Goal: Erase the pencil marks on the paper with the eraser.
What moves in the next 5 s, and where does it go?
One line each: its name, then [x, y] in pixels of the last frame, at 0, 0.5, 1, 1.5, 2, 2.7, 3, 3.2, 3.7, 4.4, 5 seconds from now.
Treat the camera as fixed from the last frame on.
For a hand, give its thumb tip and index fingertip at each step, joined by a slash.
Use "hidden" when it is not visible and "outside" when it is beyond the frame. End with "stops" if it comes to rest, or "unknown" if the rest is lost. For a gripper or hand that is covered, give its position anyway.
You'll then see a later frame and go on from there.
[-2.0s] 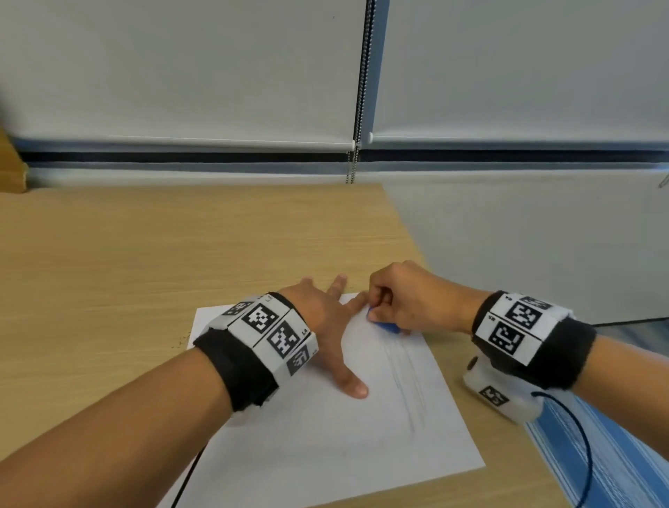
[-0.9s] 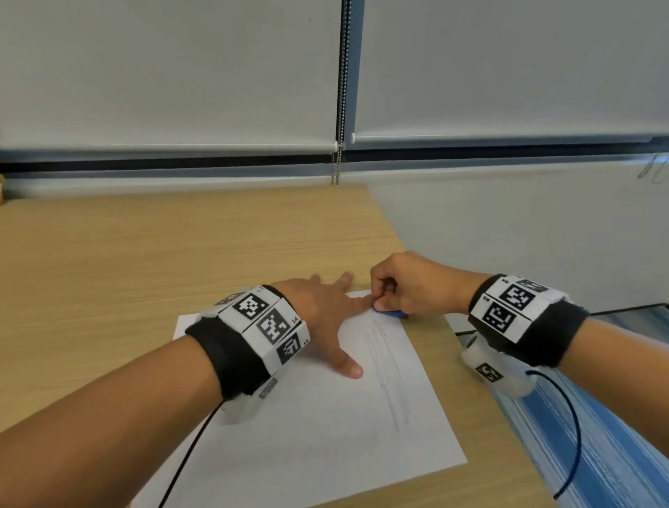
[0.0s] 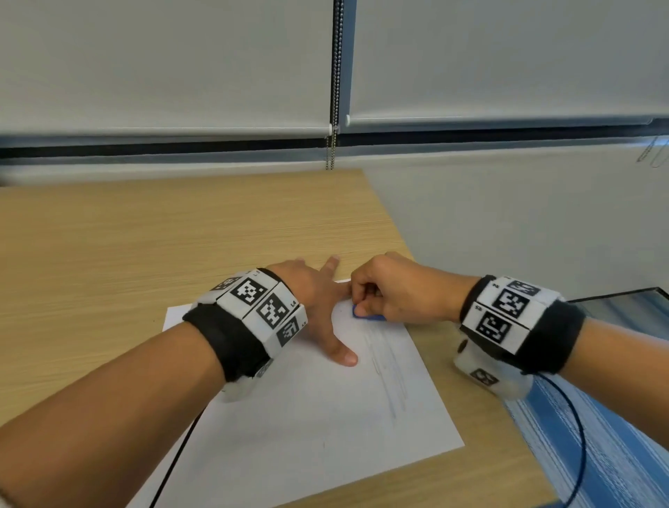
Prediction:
blue eraser: [369, 316] [386, 328] [384, 306] [403, 349] [371, 311] [385, 357] [382, 351] [383, 366] [387, 359] [385, 334] [398, 357]
left hand: [354, 368]/[364, 283] [353, 367]/[372, 280] [355, 366]/[373, 276] [353, 368]/[370, 276] [352, 367]/[366, 284] [352, 368]/[371, 277] [350, 366]/[369, 278] [352, 367]/[369, 278] [351, 368]/[370, 276] [356, 407]/[373, 300] [357, 407]/[375, 297]
right hand: [353, 309]/[359, 308] [370, 323]/[372, 323] [372, 302]/[374, 303] [385, 347]/[386, 346] [360, 309]/[360, 309] [372, 353]/[373, 354] [370, 348]/[371, 348] [369, 357]/[369, 358] [374, 353]/[372, 357] [371, 329]/[373, 329] [381, 351]/[381, 352]

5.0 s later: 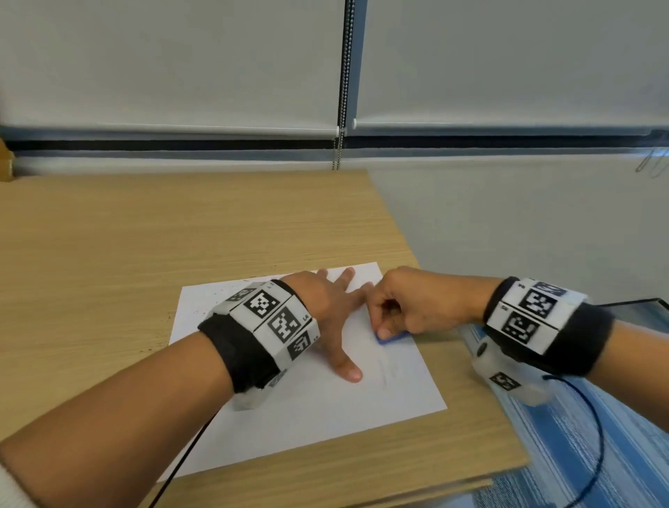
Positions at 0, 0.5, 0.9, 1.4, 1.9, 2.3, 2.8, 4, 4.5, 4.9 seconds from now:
blue eraser: [392, 337] [394, 322] [401, 336] [399, 367] [390, 372] [400, 387] [400, 355] [328, 355] [327, 310] [354, 298]
left hand: [353, 380]/[373, 285] [352, 381]/[377, 285] [350, 383]/[382, 286] [352, 386]/[380, 287] [352, 386]/[380, 287] [353, 386]/[380, 285] [352, 387]/[380, 286] [284, 430]/[313, 294] [283, 428]/[314, 293] [281, 424]/[315, 297]
right hand: [376, 332]/[377, 332] [383, 318]/[385, 320] [386, 328]/[387, 330] [382, 361]/[382, 361] [379, 365]/[378, 367] [386, 375]/[386, 376] [387, 349]/[389, 351] [323, 353]/[332, 355] [324, 311]/[335, 312] [332, 290]/[346, 294]

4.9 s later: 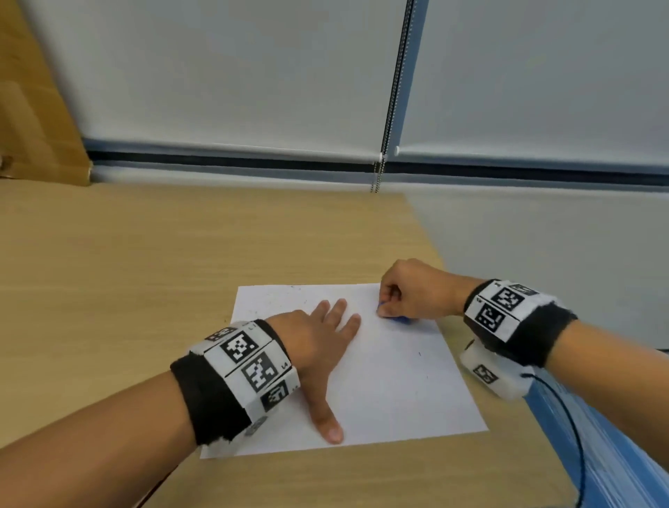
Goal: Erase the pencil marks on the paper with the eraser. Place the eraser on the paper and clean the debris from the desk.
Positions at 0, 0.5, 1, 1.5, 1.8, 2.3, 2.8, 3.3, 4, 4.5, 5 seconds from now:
blue eraser: [400, 318] [396, 292] [390, 315] [412, 298] [397, 256] [389, 264] [389, 264] hidden hidden [397, 265] [356, 203]
white sheet of paper: [340, 359] [340, 359] [340, 359] [340, 359] [340, 359] [340, 359] [335, 365] [313, 291] [305, 229] [291, 150] [302, 208]
dark eraser crumbs: hidden hidden hidden hidden hidden hidden hidden [253, 316] [239, 349] stops
left hand: [329, 435]/[361, 314] [347, 370]/[342, 290] [346, 371]/[343, 287] [345, 372]/[344, 286] [337, 380]/[337, 295] [334, 382]/[321, 319] [296, 313]/[292, 251] [197, 241]/[199, 253] [190, 193]/[193, 204] [192, 98]/[186, 114] [243, 175]/[234, 182]
right hand: [377, 308]/[390, 313] [383, 282]/[392, 290] [375, 302]/[385, 304] [395, 291]/[404, 291] [395, 249]/[391, 250] [390, 305]/[388, 292] [395, 290]/[399, 281] [409, 230]/[416, 219] [407, 202]/[416, 187] [394, 269]/[401, 256] [354, 204]/[361, 204]

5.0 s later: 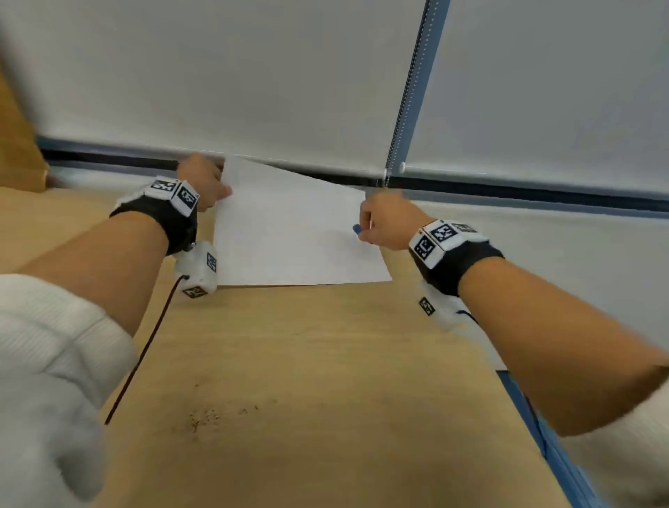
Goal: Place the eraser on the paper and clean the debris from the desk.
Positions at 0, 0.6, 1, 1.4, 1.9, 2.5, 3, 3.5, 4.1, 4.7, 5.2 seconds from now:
blue eraser: [359, 228] [355, 253] stops
white sheet of paper: [296, 230] [299, 248] stops
dark eraser crumbs: [207, 418] [207, 418] [207, 418] [207, 418] [207, 418] [207, 418] [207, 418] [207, 418] [288, 416] [361, 413] [370, 425]
left hand: [228, 190]/[217, 198] [216, 241]/[199, 223] [150, 395]/[161, 323] [368, 487]/[347, 389] [445, 448]/[412, 369] outside/[474, 416] [207, 446]/[145, 386] [378, 376]/[309, 338] [450, 456]/[388, 373] [401, 395]/[330, 334] [411, 363]/[356, 309]
right hand: [358, 231]/[366, 231] [351, 245]/[361, 239] [429, 383]/[406, 336] unknown

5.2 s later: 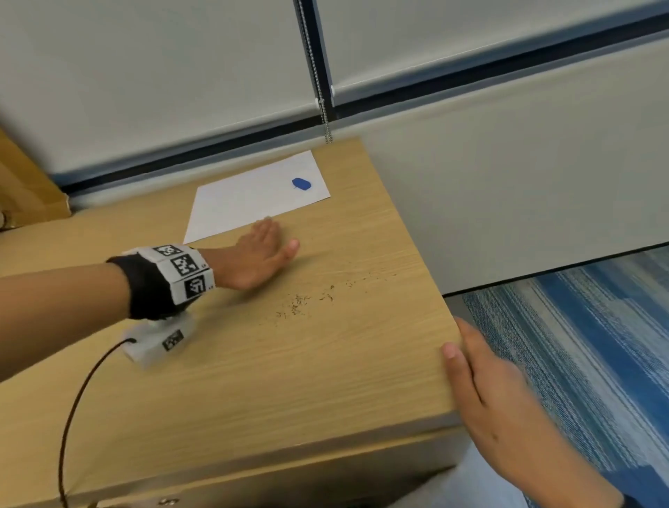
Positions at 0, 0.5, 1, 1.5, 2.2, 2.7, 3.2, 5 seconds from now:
dark eraser crumbs: [302, 304] [306, 302] [310, 300] [396, 283] stops
left hand: [307, 244]/[281, 223] [400, 323]/[383, 267] [313, 308]/[268, 284] [270, 314]/[218, 286] [331, 278]/[277, 262] [460, 293]/[401, 260] [395, 296]/[351, 269] unknown
right hand: [446, 348]/[424, 324] [446, 341]/[423, 318] [444, 349]/[424, 325] [449, 350]/[424, 323] [445, 346]/[423, 325] [459, 343]/[430, 311] [446, 348]/[428, 315] unknown

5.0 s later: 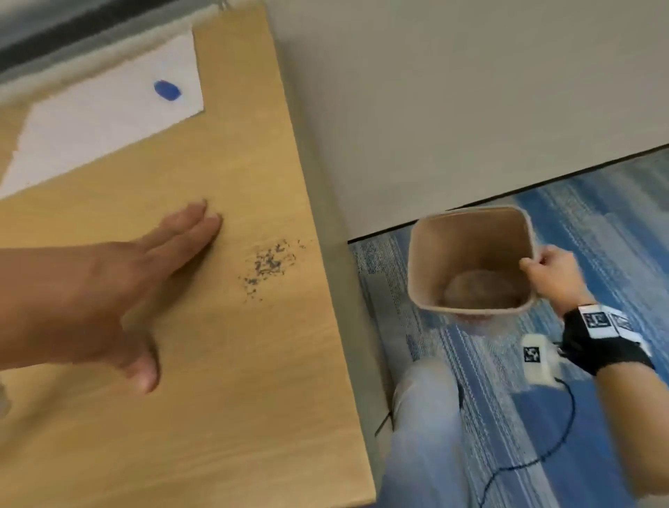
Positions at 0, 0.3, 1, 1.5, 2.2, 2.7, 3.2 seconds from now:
beige waste bin: hidden [482, 233] [477, 231] [484, 250] [472, 268] [457, 255] [420, 312]

